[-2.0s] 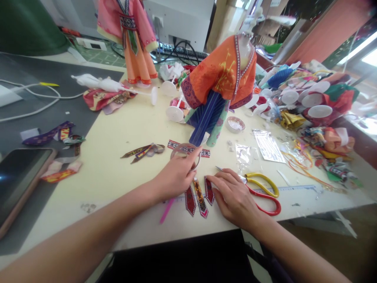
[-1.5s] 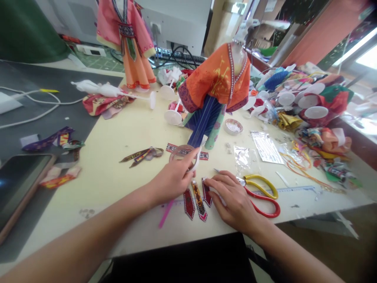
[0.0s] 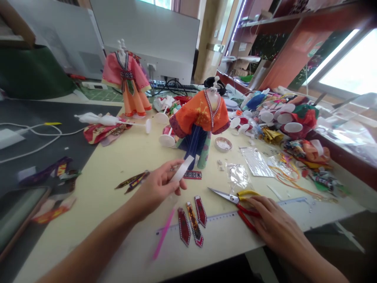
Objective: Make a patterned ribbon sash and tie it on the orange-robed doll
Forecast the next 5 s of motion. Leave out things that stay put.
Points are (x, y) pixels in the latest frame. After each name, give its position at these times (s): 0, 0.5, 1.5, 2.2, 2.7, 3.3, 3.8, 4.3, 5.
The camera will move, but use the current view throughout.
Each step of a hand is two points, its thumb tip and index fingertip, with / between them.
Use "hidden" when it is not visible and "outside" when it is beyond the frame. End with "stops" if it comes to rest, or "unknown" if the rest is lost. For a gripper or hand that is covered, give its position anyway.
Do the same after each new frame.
roll of white double-sided tape: (178, 172) (178, 175) (180, 183) (179, 184) (179, 185) (177, 183) (175, 195) stops
scissors with red and yellow handles: (240, 203) (240, 211) (221, 216) (219, 211) (219, 213) (216, 213) (234, 217) (234, 212) (236, 212)
left hand: (182, 182)/(184, 163) (183, 176)/(181, 167) (185, 174)/(179, 178) (184, 174)/(180, 178) (185, 175)/(179, 178) (184, 174)/(178, 177) (185, 184)/(180, 186) (184, 191)/(181, 194) (185, 194)/(182, 197)
right hand: (255, 215)/(246, 200) (265, 221)/(249, 204) (219, 236)/(217, 196) (216, 226)/(213, 193) (216, 229)/(213, 195) (215, 227)/(209, 195) (240, 236)/(221, 204) (235, 232)/(220, 199) (236, 232)/(223, 198)

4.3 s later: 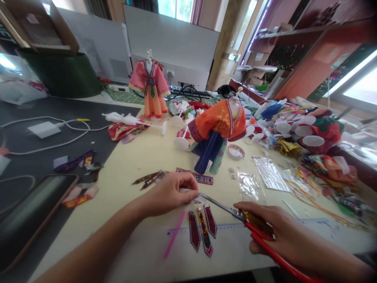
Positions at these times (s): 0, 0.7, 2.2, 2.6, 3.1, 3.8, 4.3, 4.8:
right hand: (249, 243)/(233, 206) (250, 243)/(237, 206) (253, 242)/(238, 206) (252, 240)/(238, 206) (254, 240)/(239, 207) (253, 239)/(238, 208) (251, 236)/(237, 207) (249, 238)/(236, 206)

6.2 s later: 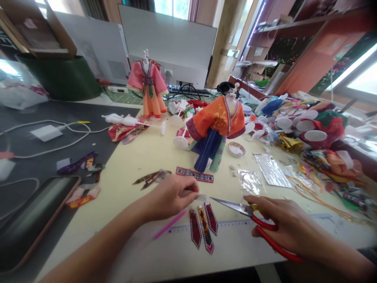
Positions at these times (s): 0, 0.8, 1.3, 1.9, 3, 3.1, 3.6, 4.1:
roll of white double-sided tape: (190, 196) (192, 192) (193, 192) (193, 192) (198, 192) (198, 191) (199, 187) (190, 181)
scissors with red and yellow handles: (254, 215) (246, 218) (236, 215) (233, 217) (233, 214) (239, 211) (243, 213) (245, 219)
left hand: (197, 196)/(195, 199) (198, 178)/(193, 182) (199, 178)/(193, 181) (199, 178)/(194, 182) (203, 182)/(197, 184) (203, 182)/(197, 184) (201, 187)/(200, 167) (195, 178)/(193, 155)
right hand: (257, 224)/(246, 198) (251, 250)/(235, 207) (231, 228)/(226, 202) (228, 228)/(226, 201) (226, 220)/(226, 199) (230, 217)/(230, 197) (235, 220)/(236, 201) (236, 226)/(239, 204)

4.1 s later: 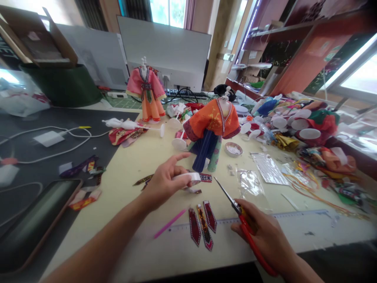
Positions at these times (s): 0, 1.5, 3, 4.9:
roll of white double-sided tape: (188, 180) (157, 193) stops
scissors with red and yellow handles: (242, 215) (233, 239) (308, 203) (311, 196)
left hand: (192, 176)/(190, 155) (194, 230)/(192, 239) (192, 215)/(188, 213) (225, 208)/(220, 204)
right hand: (234, 222)/(236, 201) (238, 245)/(228, 224) (309, 205)/(309, 193) (250, 193)/(242, 187)

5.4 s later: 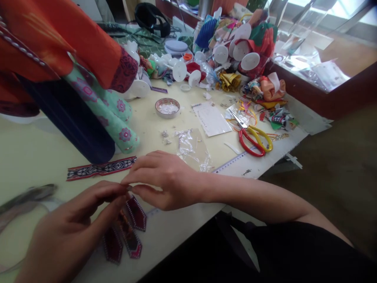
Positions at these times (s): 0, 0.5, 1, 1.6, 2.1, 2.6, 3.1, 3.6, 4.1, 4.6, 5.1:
right hand: (133, 186)/(123, 184) (133, 186)/(129, 187) (129, 192)/(129, 200) (86, 241)/(92, 236) (86, 244)/(95, 241) (90, 242)/(93, 241) (88, 243)/(90, 242) (91, 241)/(91, 241) (86, 246)/(86, 249) (88, 236)/(97, 231) (105, 236)/(95, 238)

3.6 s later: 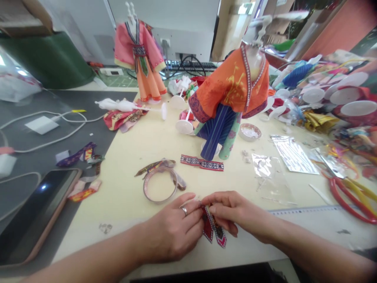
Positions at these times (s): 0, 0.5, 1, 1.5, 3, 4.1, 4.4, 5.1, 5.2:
dark red pointed ribbon piece: hidden hidden hidden hidden (224, 213) (215, 190) stops
left hand: (199, 229)/(201, 226) (204, 234)/(205, 228) (204, 236)/(208, 227) (203, 237)/(206, 230) (201, 230)/(214, 223) (217, 180)/(217, 187) (214, 181)/(214, 188) (217, 182)/(217, 185) (216, 182)/(216, 184)
right hand: (208, 209)/(199, 209) (207, 211)/(198, 213) (211, 205)/(203, 205) (209, 211)/(200, 208) (224, 200)/(226, 205) (222, 178)/(222, 184) stops

